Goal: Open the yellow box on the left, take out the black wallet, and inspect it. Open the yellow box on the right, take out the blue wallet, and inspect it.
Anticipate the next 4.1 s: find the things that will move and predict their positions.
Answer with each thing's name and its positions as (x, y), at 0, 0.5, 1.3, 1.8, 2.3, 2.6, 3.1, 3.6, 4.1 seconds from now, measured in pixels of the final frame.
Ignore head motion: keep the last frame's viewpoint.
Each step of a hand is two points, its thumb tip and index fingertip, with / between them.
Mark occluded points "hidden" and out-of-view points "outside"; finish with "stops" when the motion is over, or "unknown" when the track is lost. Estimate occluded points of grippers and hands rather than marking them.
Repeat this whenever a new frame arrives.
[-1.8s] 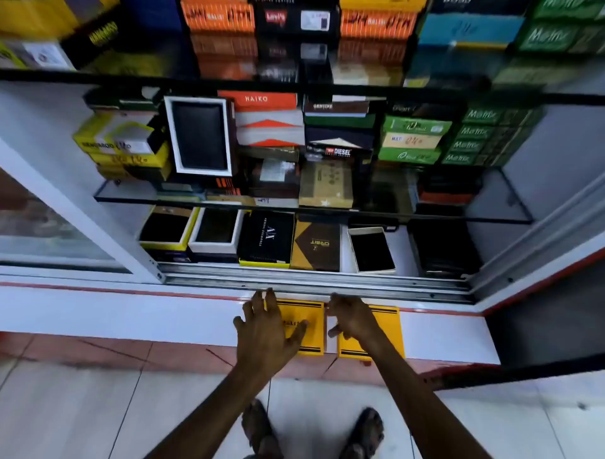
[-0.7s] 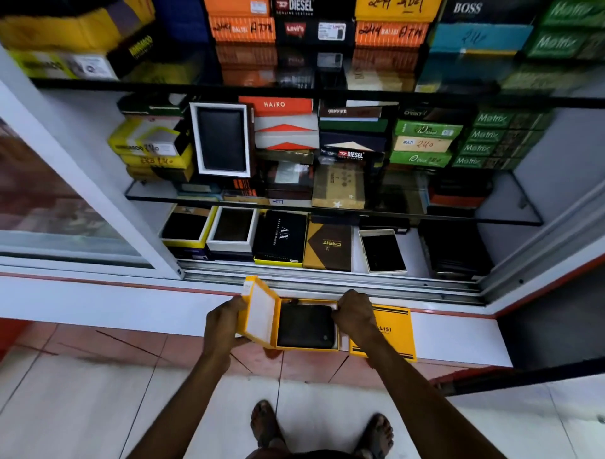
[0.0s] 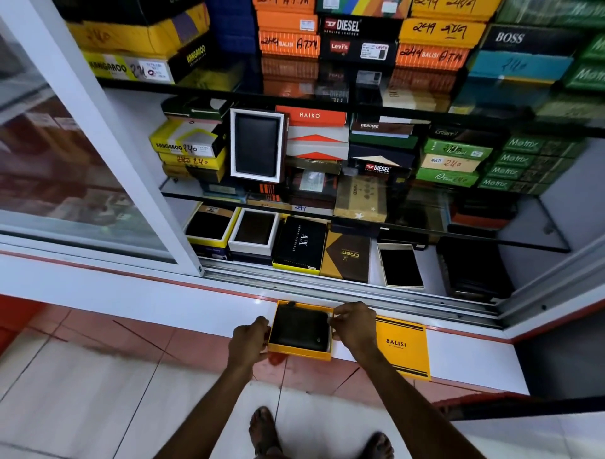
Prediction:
yellow wallet box: (397, 346) (397, 346) (407, 340) (429, 345) (407, 348) stops
blue zip wallet: hidden hidden hidden (424, 345) (400, 348) (400, 348) (404, 324) (365, 292) (384, 278)
left hand: (264, 322)/(272, 331) (311, 317)/(312, 312) (449, 348)/(372, 325) (355, 325)/(351, 321) (379, 333)/(380, 342) (377, 324)/(372, 337) (382, 302)/(382, 313) (411, 264)/(406, 306) (386, 245)/(387, 273)
right hand: (330, 325)/(333, 319) (399, 318)/(396, 313) (456, 328)/(434, 341) (455, 347)/(453, 346) (432, 346)/(426, 341) (418, 331)/(418, 342) (429, 313)/(444, 317) (425, 286)/(411, 271) (437, 278)/(434, 274)

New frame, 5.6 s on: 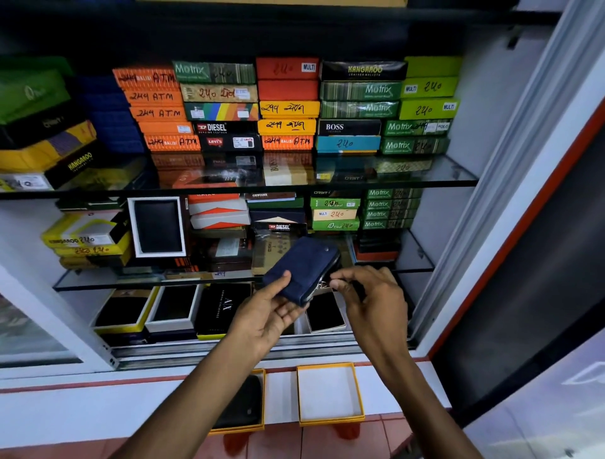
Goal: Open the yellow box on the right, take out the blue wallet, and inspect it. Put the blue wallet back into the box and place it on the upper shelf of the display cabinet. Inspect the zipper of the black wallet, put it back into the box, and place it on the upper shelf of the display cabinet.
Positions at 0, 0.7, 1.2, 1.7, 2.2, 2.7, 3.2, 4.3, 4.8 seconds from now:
yellow wallet box: (330, 394) (330, 394) (330, 394) (330, 394) (330, 394) (329, 354) (319, 225) (327, 221) (327, 221)
black zip wallet: (240, 403) (240, 403) (240, 403) (240, 403) (240, 403) (240, 403) (240, 403) (240, 403) (223, 399)
blue zip wallet: (302, 270) (328, 319) (313, 306) (319, 352) (329, 389) (327, 355) (319, 228) (326, 222) (326, 222)
left hand: (294, 280)/(293, 280) (310, 307)/(319, 308) (290, 302)/(295, 291) (303, 368)/(304, 335) (315, 382)/(305, 380) (303, 354)/(296, 344) (295, 227)/(288, 213) (221, 346)/(217, 345) (203, 379)/(204, 407)
right hand: (338, 280)/(334, 278) (290, 275)/(288, 270) (345, 307)/(340, 290) (357, 361)/(358, 339) (352, 380)/(351, 372) (358, 349)/(359, 339) (350, 227)/(353, 211) (281, 357)/(273, 353) (239, 391)/(246, 403)

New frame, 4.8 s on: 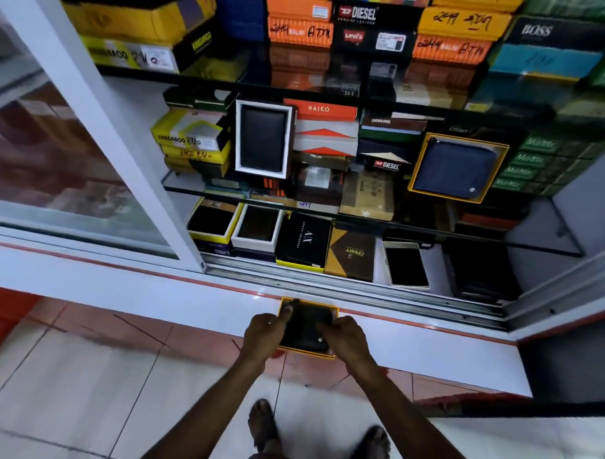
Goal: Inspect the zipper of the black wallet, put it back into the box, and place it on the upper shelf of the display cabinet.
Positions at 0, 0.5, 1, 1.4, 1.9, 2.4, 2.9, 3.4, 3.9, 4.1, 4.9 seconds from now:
black zip wallet: (306, 327) (312, 310) (308, 307) (324, 298) (364, 277) (398, 242) (395, 243) (438, 378) (390, 286) (391, 288) (416, 301)
left hand: (288, 304)/(284, 327) (296, 282)/(298, 301) (335, 272)/(343, 299) (353, 265)/(347, 290) (338, 261)/(338, 270) (367, 245)/(369, 248) (360, 243)/(363, 246) (415, 313)/(431, 309) (364, 256)/(376, 255) (364, 254)/(369, 251) (387, 268)/(397, 275)
right hand: (318, 323)/(321, 335) (328, 303)/(339, 314) (360, 290)/(351, 280) (389, 288)/(390, 293) (422, 274)/(422, 282) (405, 277)/(405, 290) (451, 249)/(444, 244) (387, 222)/(377, 225) (463, 253)/(423, 247) (443, 281)/(424, 261) (409, 244)/(404, 228)

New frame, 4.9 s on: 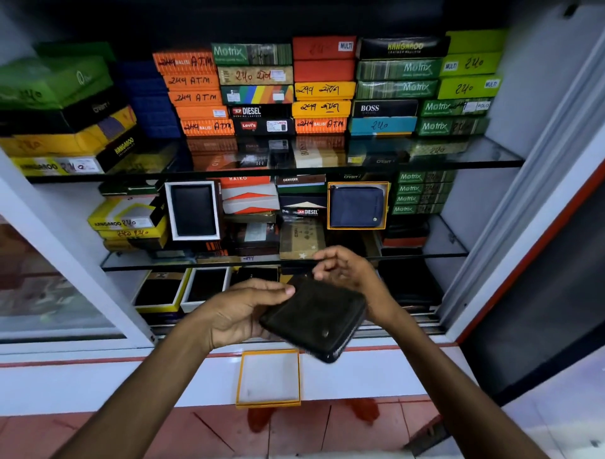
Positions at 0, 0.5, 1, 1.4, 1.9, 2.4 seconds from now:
yellow wallet box: (269, 378) (269, 378) (269, 378) (267, 376) (267, 342) (276, 214)
black zip wallet: (315, 316) (299, 293) (272, 343) (267, 374) (268, 341) (278, 217)
left hand: (296, 296)/(308, 300) (266, 312)/(266, 290) (249, 349)/(244, 321) (251, 367)/(245, 361) (241, 338)/(239, 327) (264, 214)/(253, 206)
right hand: (318, 273)/(313, 261) (338, 310)/(331, 286) (299, 345)/(302, 321) (288, 366)/(292, 358) (301, 331)/(301, 327) (300, 209)/(307, 200)

